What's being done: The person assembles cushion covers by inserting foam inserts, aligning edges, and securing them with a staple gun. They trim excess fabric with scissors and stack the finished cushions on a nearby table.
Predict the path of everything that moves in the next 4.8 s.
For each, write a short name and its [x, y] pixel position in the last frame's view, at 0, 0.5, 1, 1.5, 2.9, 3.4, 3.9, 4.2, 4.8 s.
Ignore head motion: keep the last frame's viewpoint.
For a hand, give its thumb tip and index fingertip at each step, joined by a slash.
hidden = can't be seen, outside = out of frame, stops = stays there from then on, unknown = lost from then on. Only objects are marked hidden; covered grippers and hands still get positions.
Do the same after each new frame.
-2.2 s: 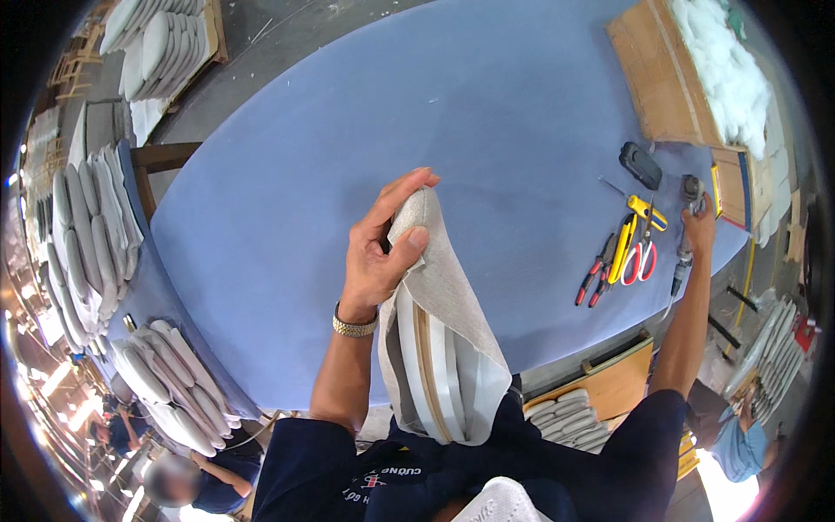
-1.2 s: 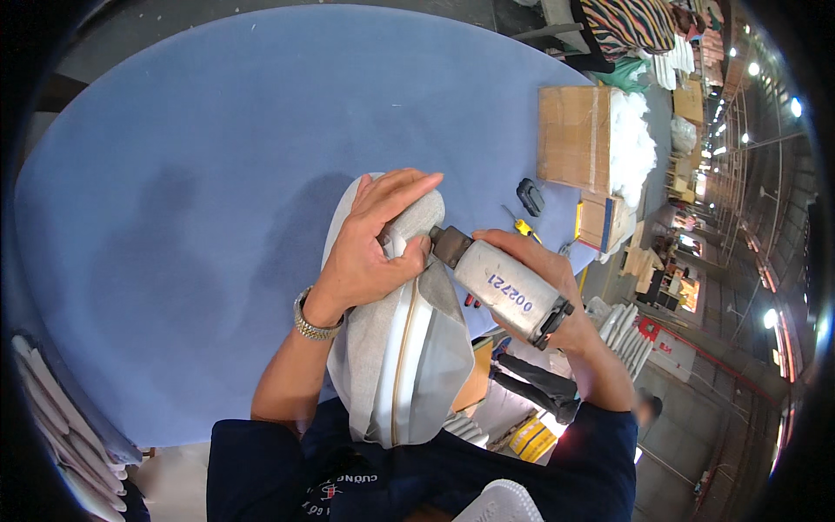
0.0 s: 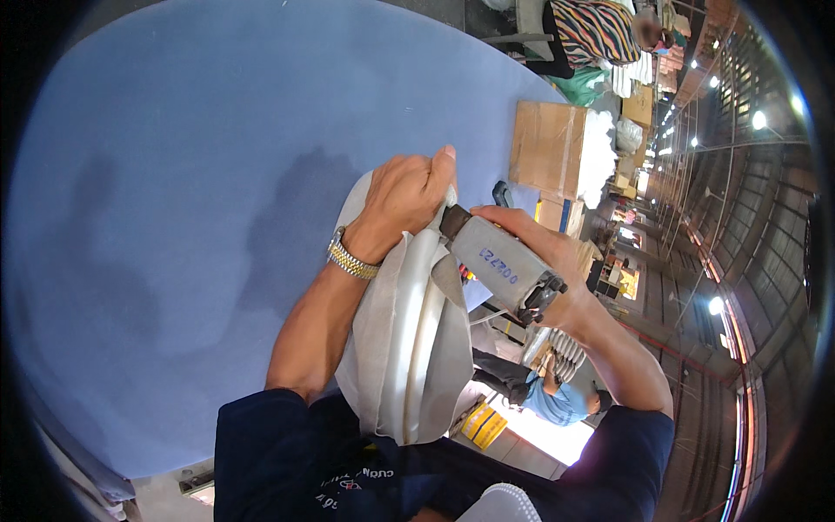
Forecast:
gray fabric-covered cushion: [407, 313] [402, 317] [335, 325] [341, 363] [481, 500] [418, 511] outside [297, 484] [264, 440]
silver pneumatic staple gun: [501, 261] [497, 250] [485, 277] [420, 285] stops
left hand: [450, 148]/[442, 198] [442, 140]/[440, 189] [341, 119]/[363, 164] [345, 258]/[304, 205] outside outside outside outside outside/[210, 513]
right hand: [489, 296]/[481, 212] [487, 279]/[471, 205] [460, 298]/[477, 248] [417, 309]/[420, 289] [543, 505]/[519, 488] [545, 518]/[414, 512] [369, 513]/[291, 470] [314, 333]/[285, 328] [383, 309]/[347, 291]

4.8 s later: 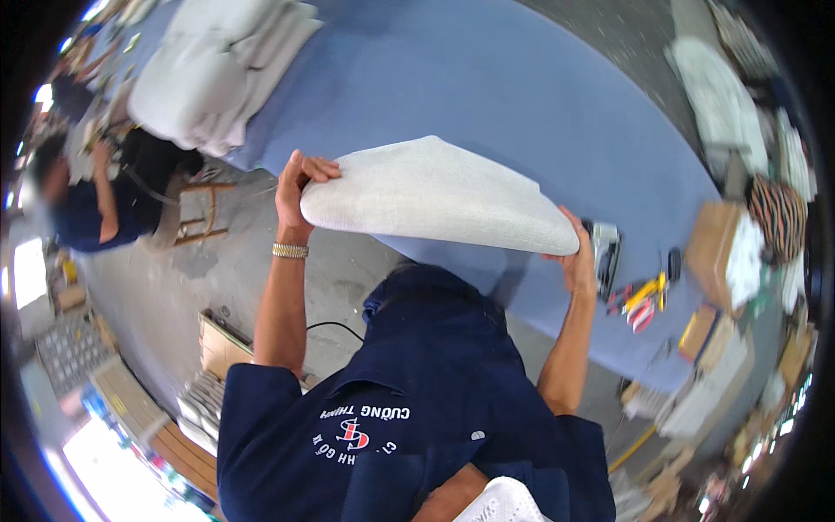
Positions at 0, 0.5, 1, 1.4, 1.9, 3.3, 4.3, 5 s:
gray fabric-covered cushion: [437, 198] [445, 242] [438, 243] [447, 246] [453, 243] [471, 214] [459, 206] [468, 195]
left hand: [296, 152]/[323, 176] [412, 190]/[406, 167] [435, 193]/[425, 189] [442, 179]/[425, 186] [442, 174]/[424, 180] [523, 202]/[506, 193] [502, 160]/[492, 150] [379, 189]/[380, 164]
right hand: [577, 221]/[557, 209] [520, 224]/[539, 209] [454, 198]/[469, 194] [444, 182]/[464, 199] [479, 196]/[495, 202] [562, 236]/[557, 224] [578, 229]/[555, 221] [614, 230]/[597, 215]

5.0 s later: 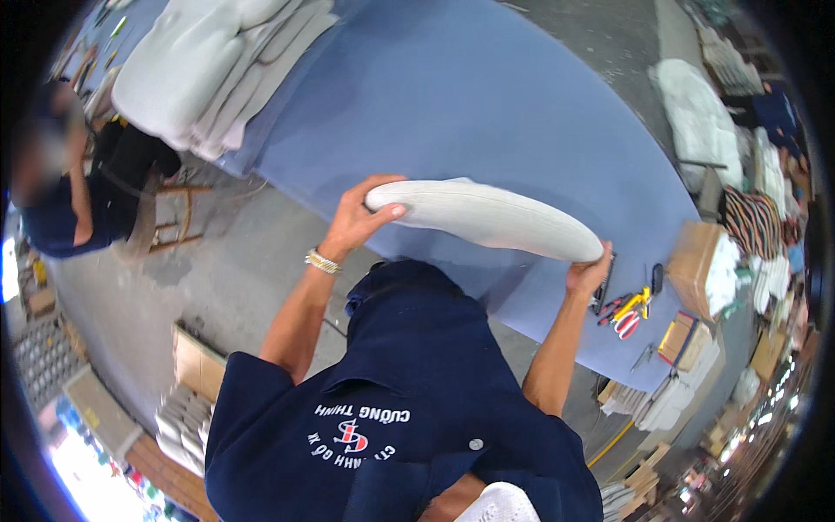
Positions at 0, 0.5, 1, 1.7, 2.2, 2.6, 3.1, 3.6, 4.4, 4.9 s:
gray fabric-covered cushion: [483, 217] [506, 229] [508, 224] [576, 253] [588, 220] [586, 212] [578, 235] [560, 242] [573, 217] [572, 200]
left hand: [406, 212]/[401, 183] [501, 257]/[505, 214] [553, 235]/[563, 204] [667, 153]/[643, 172] [536, 262]/[556, 173] [551, 219]/[581, 153] [563, 173]/[584, 157] [614, 173]/[602, 177] [606, 131]/[600, 151] [598, 132]/[591, 121]
right hand: [610, 249]/[594, 235] [592, 256]/[571, 241] [594, 255]/[571, 234] [609, 263]/[617, 237] [586, 259]/[644, 236] [597, 221]/[656, 203] [632, 209]/[645, 209] [647, 173]/[645, 174] [617, 148]/[613, 148] [602, 130]/[596, 130]

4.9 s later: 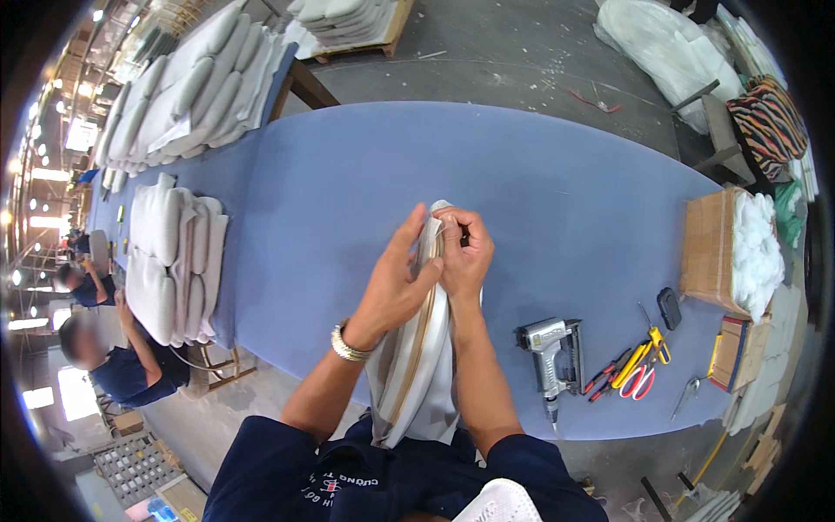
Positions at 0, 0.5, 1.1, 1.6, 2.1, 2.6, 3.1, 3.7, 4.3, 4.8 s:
gray fabric-covered cushion: [417, 333] [429, 323] [454, 341] [455, 352] [470, 340] [466, 330] [467, 323] [458, 304] [464, 307] [464, 325]
silver pneumatic staple gun: [553, 354] [553, 354] [553, 354] [553, 354] [553, 354] [558, 349] [565, 326] [555, 300] [543, 300] [552, 294]
left hand: [421, 233]/[426, 213] [407, 249]/[424, 241] [473, 261]/[483, 259] [494, 229]/[511, 221] [507, 258]/[520, 232] [510, 278]/[522, 231] [503, 289]/[523, 230] [503, 289]/[527, 230] [535, 226]/[513, 258] [536, 221]/[524, 253]
right hand: [444, 215]/[442, 217] [445, 234]/[441, 241] [501, 246]/[496, 256] [514, 265]/[507, 272] [500, 304]/[507, 300] [542, 366]/[572, 329] [548, 340]/[558, 277] [544, 321]/[537, 256] [533, 311]/[527, 249] [544, 316]/[535, 249]

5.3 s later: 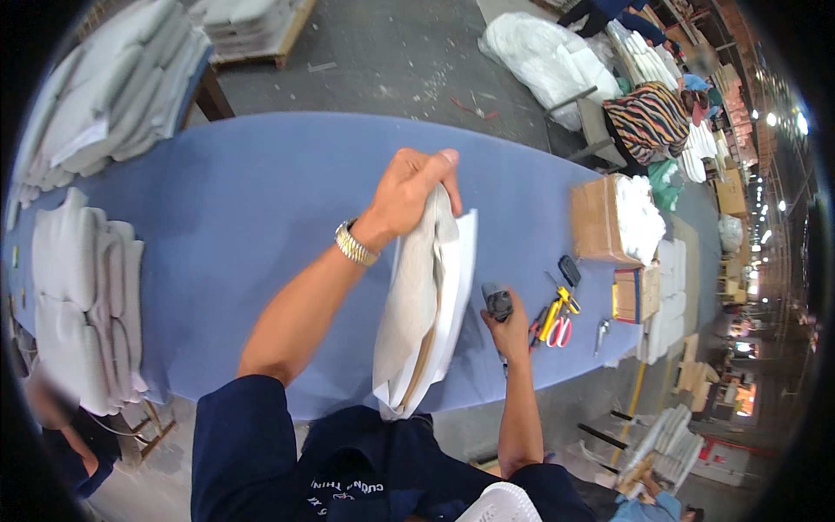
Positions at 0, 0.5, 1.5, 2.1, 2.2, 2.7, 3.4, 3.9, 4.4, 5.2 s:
gray fabric-covered cushion: [423, 298] [348, 363] [303, 390] [328, 342] [322, 344] [338, 345] [348, 380] [376, 456] [391, 412] [378, 462]
silver pneumatic staple gun: [498, 307] [459, 337] stops
red and white scissors: [561, 328] [561, 328] [561, 328] [561, 328] [561, 328] [561, 328] [561, 328] [561, 328] [561, 328] [543, 336]
left hand: [449, 162]/[449, 213] [293, 363]/[326, 370] [246, 455]/[218, 418] [281, 400]/[256, 371] [266, 376]/[255, 357] [289, 358]/[313, 352] [335, 429]/[315, 402] [281, 495]/[258, 479] [338, 428]/[273, 391] [329, 474]/[293, 465]
right hand: [480, 316]/[498, 291] [387, 361]/[406, 309] [427, 301]/[402, 283] [379, 335]/[371, 341] [386, 330]/[375, 338] [359, 395]/[353, 376] [351, 425]/[342, 417] outside/[364, 519] [479, 361]/[478, 345] [533, 338]/[535, 312]

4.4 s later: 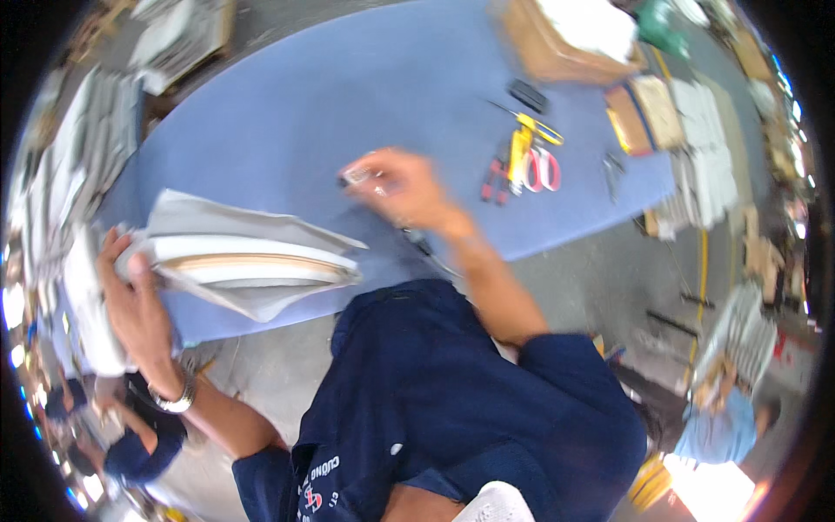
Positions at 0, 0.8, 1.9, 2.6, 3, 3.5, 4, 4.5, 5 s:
gray fabric-covered cushion: [241, 258] [201, 299] [197, 306] stops
red and white scissors: [540, 163] [492, 167] [230, 314] [241, 322] [243, 324] [244, 331] [239, 329] stops
left hand: [145, 248]/[122, 233] [166, 311]/[122, 283] [172, 316]/[160, 320] [188, 332]/[180, 342] [191, 335]/[184, 348] [189, 345]/[178, 352] stops
right hand: [366, 197]/[361, 179] [485, 175]/[485, 147] [251, 346]/[254, 323] [267, 344]/[295, 304] [267, 345]/[294, 302] [260, 352]/[298, 318] [264, 354]/[299, 300] [252, 353]/[291, 304] [256, 352]/[292, 306]

